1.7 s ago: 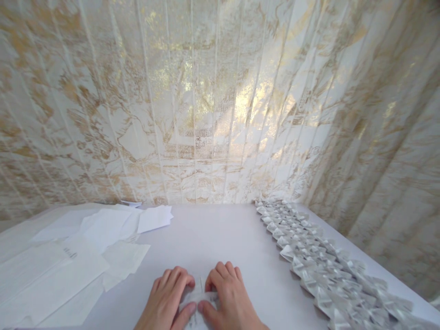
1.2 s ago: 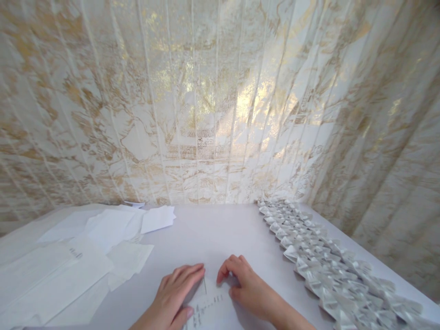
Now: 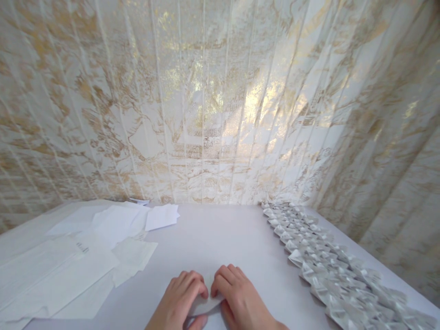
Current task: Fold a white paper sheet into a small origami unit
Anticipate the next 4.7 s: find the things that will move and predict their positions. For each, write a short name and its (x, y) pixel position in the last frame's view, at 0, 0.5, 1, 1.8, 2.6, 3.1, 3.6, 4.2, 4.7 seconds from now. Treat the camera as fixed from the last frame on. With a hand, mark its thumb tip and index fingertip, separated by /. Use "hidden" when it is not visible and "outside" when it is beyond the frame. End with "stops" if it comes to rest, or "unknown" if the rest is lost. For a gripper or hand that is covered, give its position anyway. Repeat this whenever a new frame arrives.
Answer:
small white folded paper: (209, 299) (208, 287) (207, 287) (204, 288) (205, 291) (208, 288) (208, 287) (206, 283) hidden
left hand: (192, 319)/(204, 307) (195, 289)/(193, 300) (193, 287)/(191, 296) (187, 283)/(193, 290) unknown
right hand: (233, 308)/(215, 299) (220, 289)/(222, 294) (223, 287)/(221, 290) (223, 293)/(221, 308) (229, 289)/(227, 313) (228, 293)/(211, 300) (216, 292)/(213, 291) (213, 302)/(214, 295) (221, 302)/(210, 296)

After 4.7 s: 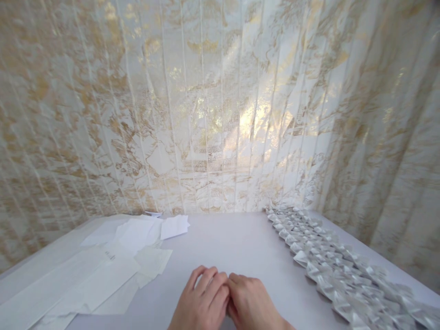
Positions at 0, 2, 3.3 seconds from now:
right hand: (232, 299)/(222, 294) (229, 284)/(224, 274) (231, 287)/(226, 295)

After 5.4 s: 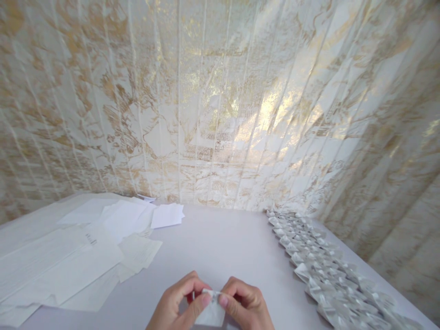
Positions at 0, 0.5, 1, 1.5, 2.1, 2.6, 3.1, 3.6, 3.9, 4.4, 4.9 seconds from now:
small white folded paper: (212, 309) (215, 295) (214, 283) (213, 288) (214, 290) (216, 303) (210, 310) (214, 318) (215, 314) (214, 308) (214, 316)
left hand: (213, 294)/(209, 306) (211, 290)/(199, 315) (204, 282)/(210, 277) (209, 296)/(211, 274) (209, 298)/(204, 303) (212, 300)/(203, 310) (198, 310)/(206, 309) (198, 311)/(202, 312) (200, 306)/(203, 308) (196, 313)/(204, 304) (199, 308)/(213, 300)
right hand: (221, 296)/(225, 315) (227, 281)/(223, 303) (231, 290)/(220, 283) (224, 302)/(219, 292) (218, 307)/(213, 297) (221, 294)/(220, 307) (216, 309)/(206, 309) (219, 302)/(224, 309) (219, 300)/(222, 303) (218, 303)/(223, 299) (228, 303)/(223, 294)

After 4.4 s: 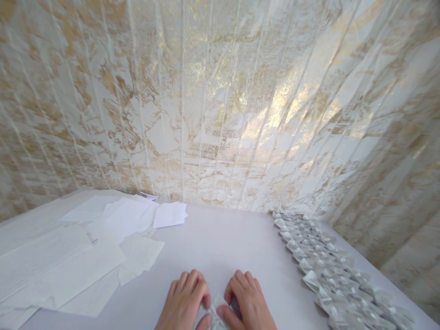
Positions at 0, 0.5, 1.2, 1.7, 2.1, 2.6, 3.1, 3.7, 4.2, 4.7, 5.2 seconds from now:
small white folded paper: (217, 315) (218, 324) (217, 329) (207, 294) (215, 300) (210, 327) (211, 323) (212, 312) (215, 315) (218, 318) (213, 313)
left hand: (199, 319)/(207, 311) (202, 315)/(217, 307) outside/(231, 312) (210, 298)/(211, 304) unknown
right hand: (221, 308)/(227, 305) (232, 310)/(227, 301) (237, 325)/(227, 303) outside/(208, 290) (215, 309)/(218, 306) (214, 327)/(214, 320) (216, 327)/(216, 325) (221, 319)/(225, 321) (216, 326)/(215, 310) outside/(222, 307) (224, 328)/(211, 313)

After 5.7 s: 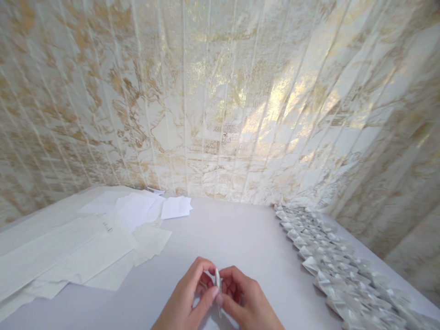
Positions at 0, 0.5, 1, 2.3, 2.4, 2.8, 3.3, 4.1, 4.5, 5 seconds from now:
small white folded paper: (218, 286) (217, 292) (218, 287) (221, 296) (217, 290) (219, 297) (223, 308) (216, 290) (221, 287) (219, 293)
left hand: (214, 285)/(218, 280) (213, 283)/(222, 283) (224, 297)/(225, 285) (224, 292)/(214, 299) (225, 290)/(215, 296) (225, 304)/(213, 305) (226, 315)/(226, 326) (214, 276)/(214, 281) (218, 290)/(218, 287) (215, 282)/(209, 287)
right hand: (215, 297)/(213, 287) (219, 295)/(213, 278) (222, 291)/(219, 279) (223, 295)/(202, 286) (223, 298)/(208, 280) (225, 288)/(223, 302) (224, 291)/(223, 303) (218, 302)/(217, 291) (229, 288)/(226, 293) (228, 287)/(226, 290)

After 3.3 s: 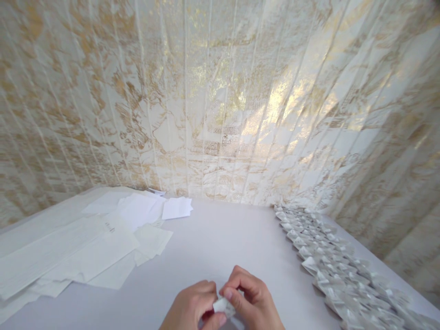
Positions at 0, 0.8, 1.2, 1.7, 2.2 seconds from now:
small white folded paper: (223, 306) (217, 289) (221, 286) (219, 292) (219, 300)
left hand: (226, 314)/(226, 324) (214, 275)/(214, 280) (218, 288)/(218, 285) (215, 280)/(209, 286) (217, 285)/(212, 292)
right hand: (224, 290)/(223, 302) (218, 300)/(217, 290) (229, 286)/(226, 292) (228, 285)/(226, 289) (225, 293)/(218, 281)

